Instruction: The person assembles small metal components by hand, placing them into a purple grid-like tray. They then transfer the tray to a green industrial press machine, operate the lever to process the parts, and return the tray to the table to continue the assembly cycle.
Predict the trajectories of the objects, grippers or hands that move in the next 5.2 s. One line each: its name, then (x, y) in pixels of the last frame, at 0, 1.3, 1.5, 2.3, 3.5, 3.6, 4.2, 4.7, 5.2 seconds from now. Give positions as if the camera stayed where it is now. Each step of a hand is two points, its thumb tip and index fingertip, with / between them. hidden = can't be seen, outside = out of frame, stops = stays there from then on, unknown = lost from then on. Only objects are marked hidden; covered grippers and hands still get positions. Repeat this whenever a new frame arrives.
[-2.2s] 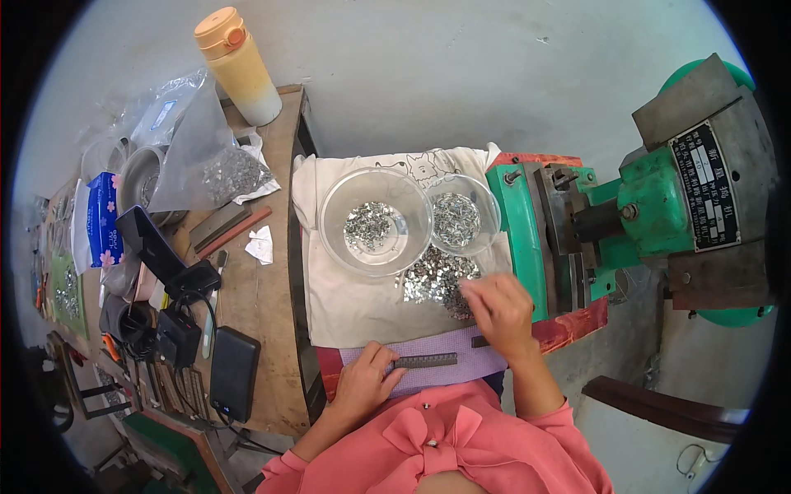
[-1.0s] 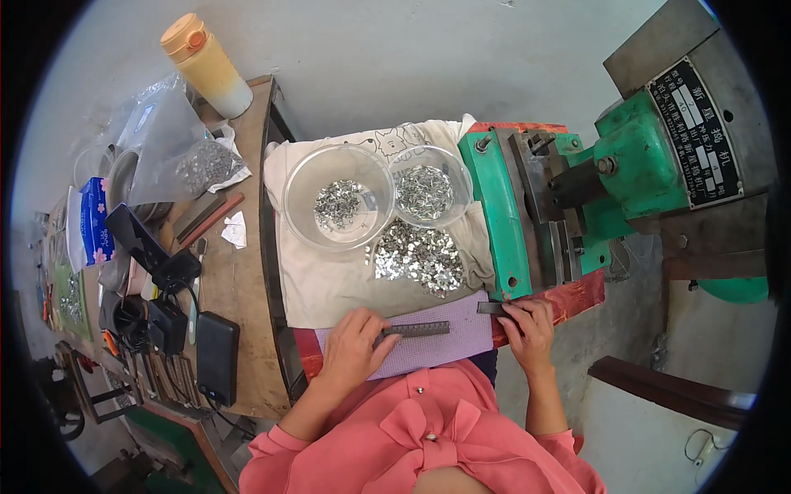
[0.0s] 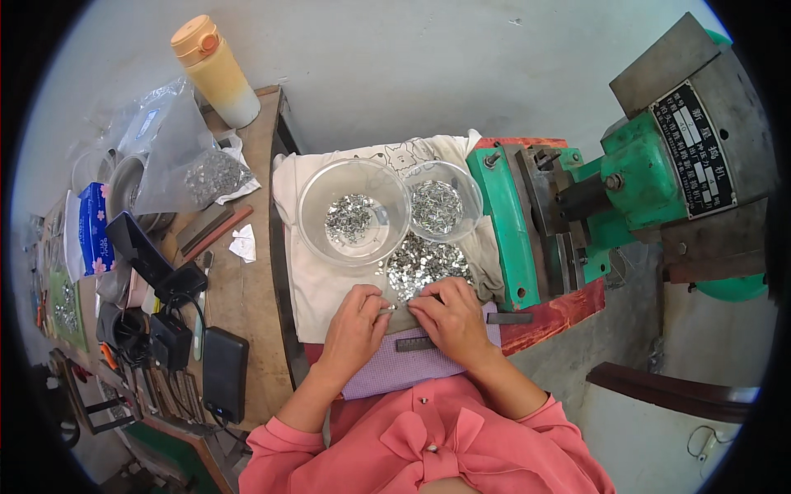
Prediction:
left hand: (386, 315)/(383, 307) (385, 319)/(381, 311) (384, 328)/(381, 320) (404, 355)/(404, 343) (407, 352)/(404, 345) (407, 351)/(405, 345) (407, 355)/(402, 337) stops
right hand: (416, 311)/(416, 303) (419, 345)/(421, 337) (412, 322)/(414, 314) (422, 343)/(424, 337) (418, 318)/(420, 310) (424, 318)/(425, 310) (419, 316)/(423, 309) (430, 351)/(432, 343) (412, 318)/(414, 311)

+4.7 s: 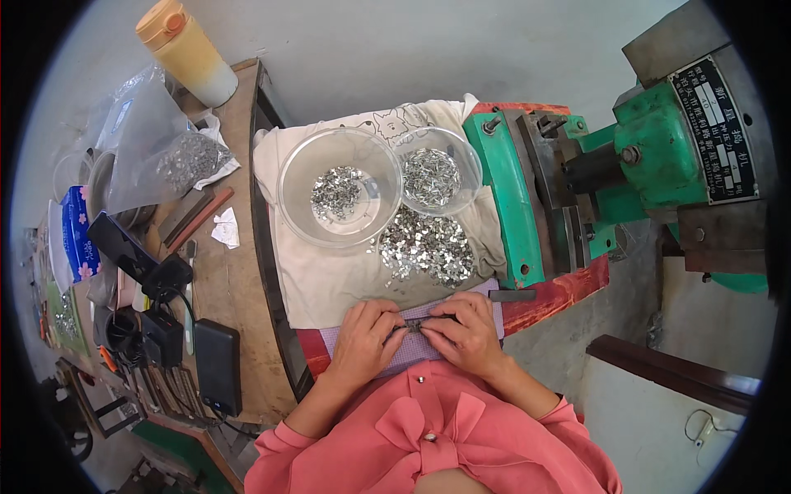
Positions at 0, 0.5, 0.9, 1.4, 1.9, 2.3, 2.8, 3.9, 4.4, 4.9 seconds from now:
left hand: (402, 334)/(398, 323) (402, 336)/(395, 322) (395, 339)/(388, 321) (395, 337)/(389, 323) (394, 333)/(391, 324) (378, 312)/(375, 304) (365, 312)/(362, 303) (390, 330)/(387, 325) (399, 334)/(394, 325) (426, 332)/(420, 325)
right hand: (429, 331)/(430, 322) (408, 297)/(410, 289) (412, 321)/(414, 314) (424, 332)/(430, 320) (424, 332)/(424, 325) (411, 298)/(411, 290) (412, 302)/(414, 295) (394, 292)/(391, 285) (427, 298)/(427, 291) (440, 313)/(440, 305)

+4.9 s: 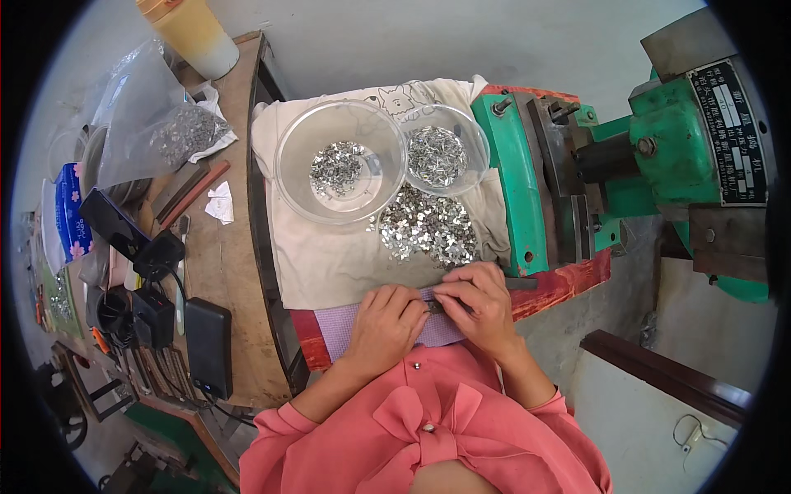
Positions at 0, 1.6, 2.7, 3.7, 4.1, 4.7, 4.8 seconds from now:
dark perforated metal jig strip: (431, 306) (428, 309) (430, 311) (419, 312) stops
left hand: (424, 317)/(419, 309) (420, 319)/(418, 305) (418, 318)/(418, 311) (401, 301)/(401, 296) (369, 284)/(365, 274) (369, 288)/(370, 281) (371, 289)/(372, 281)
right hand: (440, 298)/(441, 290) (413, 266)/(417, 260) (413, 268)/(421, 262) (440, 314)/(442, 306) (407, 266)/(413, 259) (451, 305)/(452, 297) (451, 313)/(453, 305)

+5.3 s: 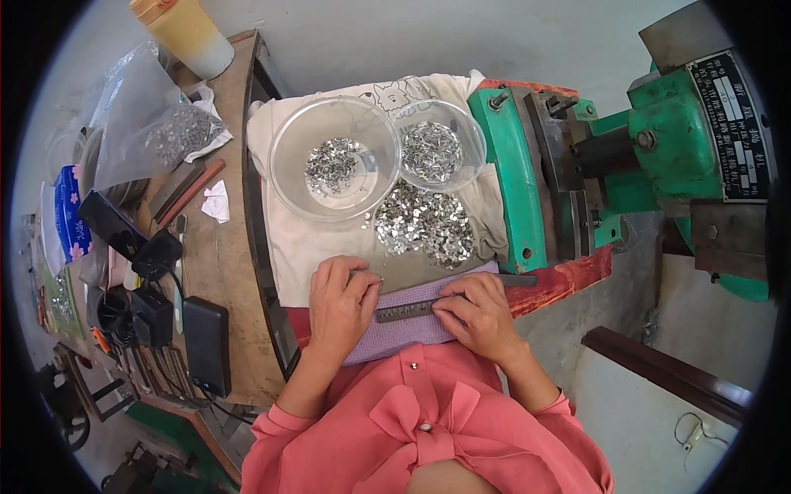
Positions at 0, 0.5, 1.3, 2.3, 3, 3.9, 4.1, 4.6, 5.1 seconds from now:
dark perforated metal jig strip: (408, 310) (406, 312) (413, 310) (431, 307) (423, 310) (415, 312) (413, 312) (415, 310) (407, 310)
left hand: (372, 287)/(372, 281) (378, 287)/(379, 279) (381, 281)/(380, 275) (417, 315)/(412, 308) (412, 324)/(409, 308) (414, 324)/(409, 305) (410, 323)/(405, 308) (406, 317)/(404, 312) (359, 276)/(356, 268)
right hand: (440, 314)/(441, 306) (401, 274)/(400, 266) (457, 309)/(457, 304) (420, 262)/(421, 255) (410, 263)/(412, 259) (431, 317)/(432, 309) (430, 315)/(430, 308) (429, 316)/(430, 308) (452, 312)/(455, 307)

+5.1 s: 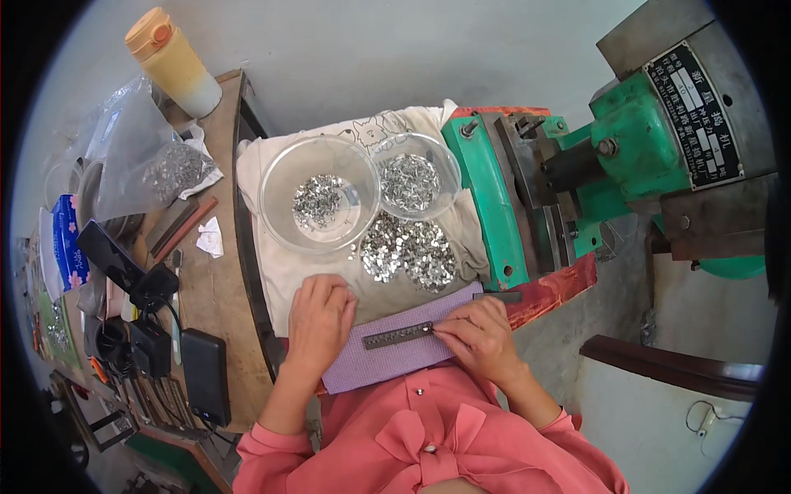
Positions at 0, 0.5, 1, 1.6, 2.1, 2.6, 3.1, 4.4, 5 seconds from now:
left hand: (351, 305)/(348, 298) (355, 301)/(349, 292) (353, 299)/(348, 291) (349, 294)/(345, 287) (347, 311)/(343, 304) (350, 313)/(347, 307) (391, 344)/(388, 338) (398, 353)/(397, 333) (391, 354)/(388, 337)
right hand: (442, 334)/(445, 329) (430, 336)/(431, 330) (426, 334)/(427, 328) (434, 326)/(438, 320) (427, 338)/(428, 330) (424, 323)/(425, 314) (411, 300)/(415, 294) (428, 342)/(426, 330) (428, 348)/(427, 325)

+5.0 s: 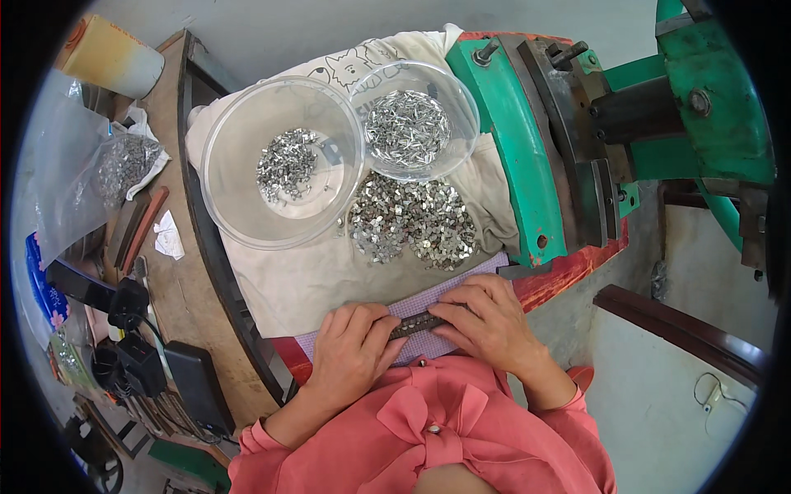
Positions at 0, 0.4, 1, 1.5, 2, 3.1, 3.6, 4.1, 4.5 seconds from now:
dark perforated metal jig strip: (417, 324) (398, 312) (394, 306) (386, 307) (380, 311) (401, 305) (395, 309) (401, 306) (394, 308)
left hand: (398, 341)/(393, 324) (379, 327)/(376, 314) (360, 319)/(358, 311) (358, 318)/(354, 305) (359, 322)/(357, 314) (390, 315)/(385, 303) (391, 316)/(386, 302) (380, 325)/(379, 302) (370, 327)/(363, 300)
right hand: (441, 331)/(439, 308) (426, 318)/(424, 299) (429, 311)/(430, 296) (417, 312)/(413, 301) (409, 312)/(401, 308) (437, 216)/(440, 206) (423, 315)/(418, 303) (450, 308)/(443, 298) (454, 308)/(445, 298)

